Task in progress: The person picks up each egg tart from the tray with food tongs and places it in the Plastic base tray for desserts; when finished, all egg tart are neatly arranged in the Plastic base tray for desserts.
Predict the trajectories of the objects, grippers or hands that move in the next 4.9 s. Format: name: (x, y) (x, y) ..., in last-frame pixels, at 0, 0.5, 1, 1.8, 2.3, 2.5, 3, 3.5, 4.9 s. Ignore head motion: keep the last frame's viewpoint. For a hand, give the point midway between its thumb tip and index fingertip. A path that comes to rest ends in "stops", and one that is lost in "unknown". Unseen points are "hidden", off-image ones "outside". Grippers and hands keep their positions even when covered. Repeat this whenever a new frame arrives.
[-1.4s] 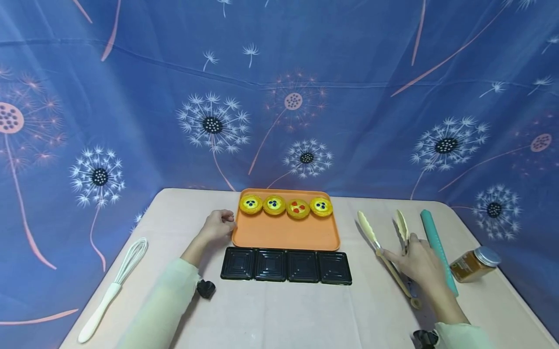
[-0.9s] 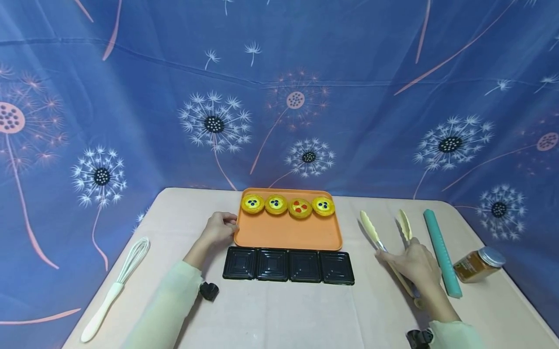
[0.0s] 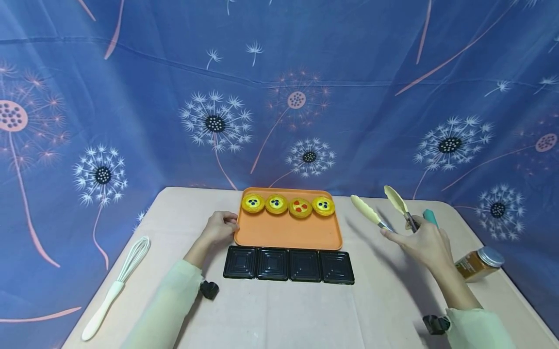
cream-tipped food tongs: (398, 224) (367, 211) (354, 214) (356, 209) (358, 206) (363, 211) (379, 231) (386, 252) (383, 268)
blueberry egg tart: (323, 207) (323, 207) (323, 207) (326, 203) (327, 200) (328, 204) (337, 225) (339, 246) (338, 262)
right hand: (404, 228) (373, 220) (359, 215) (359, 210) (364, 207) (368, 212) (383, 234) (389, 254) (385, 271)

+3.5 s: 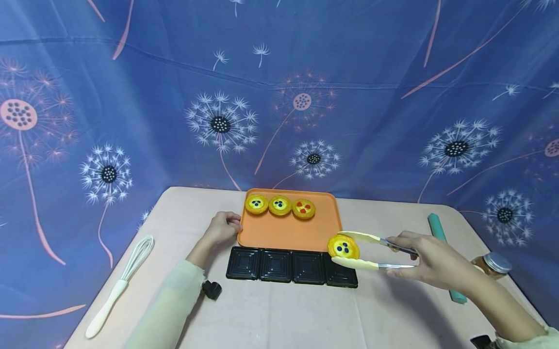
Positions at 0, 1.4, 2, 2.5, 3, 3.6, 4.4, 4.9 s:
cream-tipped food tongs: (391, 256) (388, 272) (391, 262) (370, 224) (344, 211) (333, 213) stops
blueberry egg tart: (343, 248) (342, 265) stops
right hand: (394, 258) (390, 274) (397, 262) (373, 226) (347, 211) (335, 213) stops

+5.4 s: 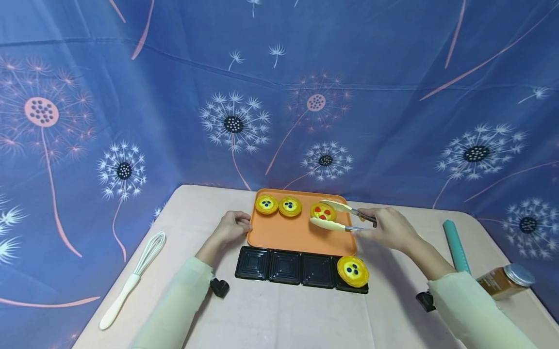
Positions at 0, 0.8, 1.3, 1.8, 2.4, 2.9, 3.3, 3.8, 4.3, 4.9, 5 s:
cream-tipped food tongs: (358, 222) (364, 248) (367, 257) (360, 266) (359, 270) (362, 263) (361, 249) (349, 222) (327, 214) (318, 212) (318, 212)
strawberry egg tart: (323, 214) (324, 240) (325, 251) (319, 262) (319, 267) stops
right hand: (362, 225) (370, 251) (372, 260) (362, 271) (361, 275) (365, 265) (368, 251) (351, 222) (328, 214) (321, 213) (320, 213)

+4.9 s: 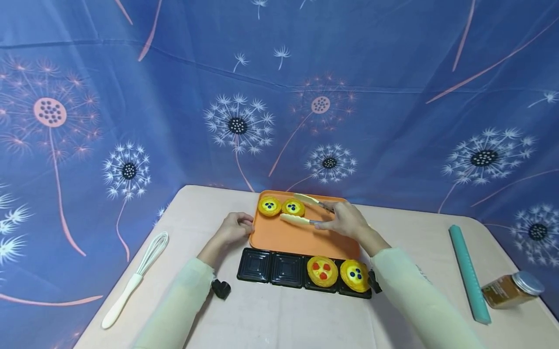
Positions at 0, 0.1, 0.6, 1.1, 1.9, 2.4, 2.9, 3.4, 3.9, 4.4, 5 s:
cream-tipped food tongs: (321, 214) (321, 214) (323, 210) (326, 210) (329, 234) (326, 257) (325, 264) (323, 268) (323, 267) (323, 263) (315, 218)
blueberry egg tart: (293, 208) (293, 208) (296, 203) (298, 203) (293, 231) (289, 254) (287, 262) (287, 266) stops
right hand: (324, 215) (323, 216) (326, 211) (329, 211) (332, 237) (330, 261) (328, 268) (326, 271) (326, 272) (328, 266) (318, 219)

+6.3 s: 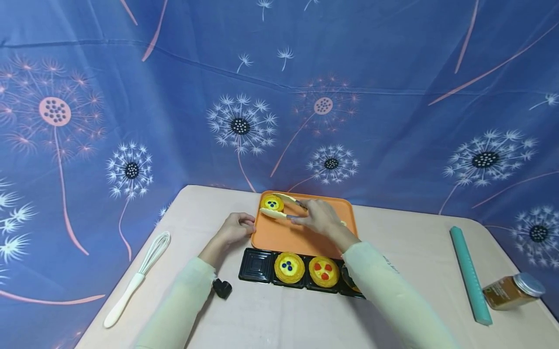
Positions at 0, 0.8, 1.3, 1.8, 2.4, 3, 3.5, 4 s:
cream-tipped food tongs: (297, 210) (308, 211) (304, 232) (295, 247) (290, 257) (290, 261) (308, 252) (393, 245)
blueberry egg tart: (272, 204) (279, 204) (270, 229) (260, 244) (257, 256) stops
right hand: (300, 213) (309, 214) (306, 236) (297, 250) (291, 260) (291, 263) (316, 256) (397, 247)

